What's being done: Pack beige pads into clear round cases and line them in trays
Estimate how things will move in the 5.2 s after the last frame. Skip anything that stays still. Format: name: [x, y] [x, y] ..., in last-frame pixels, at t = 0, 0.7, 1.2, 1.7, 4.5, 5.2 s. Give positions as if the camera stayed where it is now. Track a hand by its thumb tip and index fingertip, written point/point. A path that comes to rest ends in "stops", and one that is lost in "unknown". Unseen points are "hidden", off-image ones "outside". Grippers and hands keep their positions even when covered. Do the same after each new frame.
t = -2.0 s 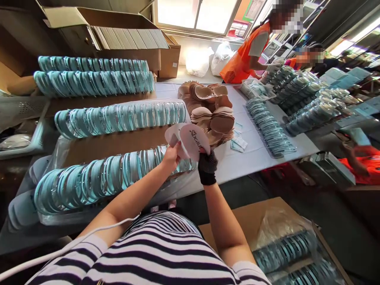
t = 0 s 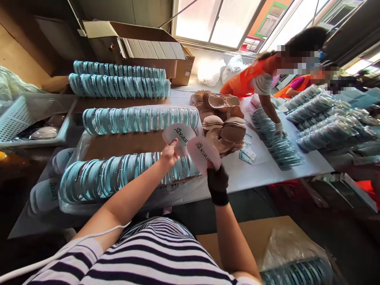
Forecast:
stack of white Sbeauty cards: [179, 138] [176, 140] [177, 141] [165, 143] [138, 147] [143, 142]
white Sbeauty card: [204, 154] [183, 168] hidden hidden hidden hidden
white Sbeauty card: hidden hidden hidden hidden [154, 151] [152, 184]
left hand: [176, 140]/[175, 137] [172, 141]/[173, 138] [174, 141]/[174, 137] [170, 149]/[170, 148] [145, 152]/[146, 151] [140, 142]/[142, 139]
right hand: [208, 165]/[208, 164] [183, 175]/[182, 176] [185, 167]/[182, 167] [181, 157]/[180, 157] [153, 164]/[164, 150] [155, 194]/[157, 184]

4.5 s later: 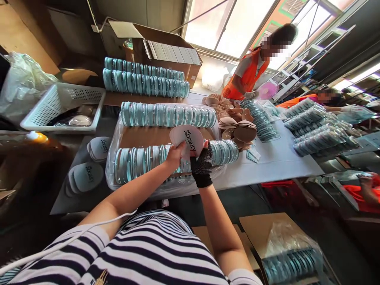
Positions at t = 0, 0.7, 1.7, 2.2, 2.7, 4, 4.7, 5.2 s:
stack of white Sbeauty cards: [179, 137] [178, 135] [178, 135] [166, 138] [175, 139] [163, 135] [164, 136] [154, 139]
white Sbeauty card: [194, 141] [187, 171] hidden hidden hidden hidden hidden hidden
white Sbeauty card: hidden hidden hidden hidden [188, 145] [173, 164] hidden hidden
left hand: [186, 142]/[185, 141] [176, 134]/[175, 132] [176, 135]/[173, 132] [178, 141]/[176, 140] [180, 143]/[179, 141] [161, 134]/[160, 131] [164, 135]/[163, 135] [158, 141]/[159, 142]
right hand: [193, 152]/[202, 141] [191, 178]/[189, 171] [182, 166]/[178, 166] [182, 149]/[181, 138] [195, 160]/[204, 151] [177, 173]/[177, 174] [180, 151]/[180, 149] [176, 154]/[175, 151]

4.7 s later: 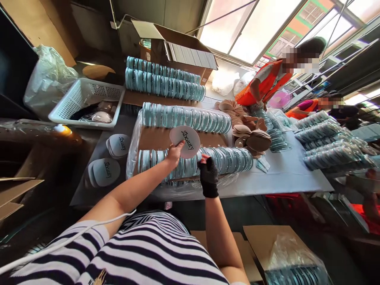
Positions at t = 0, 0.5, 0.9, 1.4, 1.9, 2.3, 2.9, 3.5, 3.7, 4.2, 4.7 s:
stack of white Sbeauty cards: [185, 141] [175, 144] [167, 140] [167, 140] [169, 142] [171, 142] [151, 136] [154, 139] [155, 139] [148, 136] [156, 139]
white Sbeauty card: hidden [191, 152] [179, 181] [177, 167] hidden hidden hidden hidden hidden hidden hidden
white Sbeauty card: hidden hidden hidden hidden hidden hidden [175, 186] [166, 170] [167, 166] hidden hidden
left hand: [185, 140]/[183, 140] [180, 146]/[180, 146] [165, 137]/[164, 135] [166, 137]/[165, 137] [167, 140]/[167, 140] [172, 142]/[172, 143] [149, 133]/[149, 133] [151, 135]/[153, 137] [152, 136]/[154, 137] [144, 133]/[146, 132] [153, 137]/[154, 138]
right hand: [200, 158]/[199, 155] [197, 161]/[195, 157] [183, 190]/[182, 184] [180, 175]/[179, 177] [174, 169]/[174, 176] [187, 156]/[193, 146] [183, 193]/[182, 187] [166, 180]/[169, 176] [171, 176]/[171, 178] [167, 173]/[166, 176] [167, 164]/[166, 164]

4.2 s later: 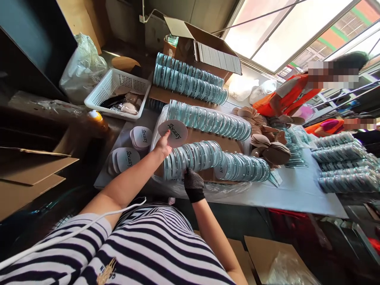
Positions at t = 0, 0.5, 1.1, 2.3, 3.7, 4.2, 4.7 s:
stack of white Sbeauty cards: [173, 133] [182, 138] hidden hidden hidden hidden hidden
row of clear round teal cases: [210, 157] [210, 157] [210, 157] [209, 155] [219, 160] [217, 161] [220, 156]
left hand: [170, 130]/[171, 130] [181, 136]/[180, 136] unknown
right hand: [187, 172]/[184, 174] [190, 163]/[188, 163] [199, 156]/[198, 152] [177, 171]/[176, 172] [167, 173]/[170, 180] unknown

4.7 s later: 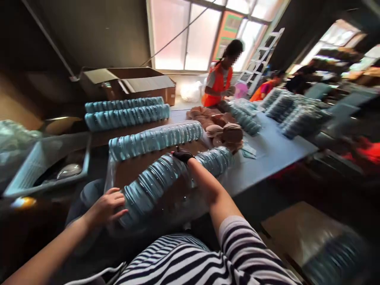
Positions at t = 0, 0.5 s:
row of clear round teal cases: [169, 170] [159, 180]
left hand: [125, 210]/[121, 211] [106, 202]/[95, 200]
right hand: [171, 153]/[174, 149] [162, 177]/[161, 166]

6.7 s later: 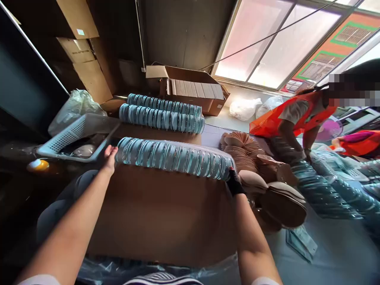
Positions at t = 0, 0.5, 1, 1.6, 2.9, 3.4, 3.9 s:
row of clear round teal cases: [174, 158] [167, 182] [152, 235] [150, 236] [154, 244] [154, 238] [162, 237]

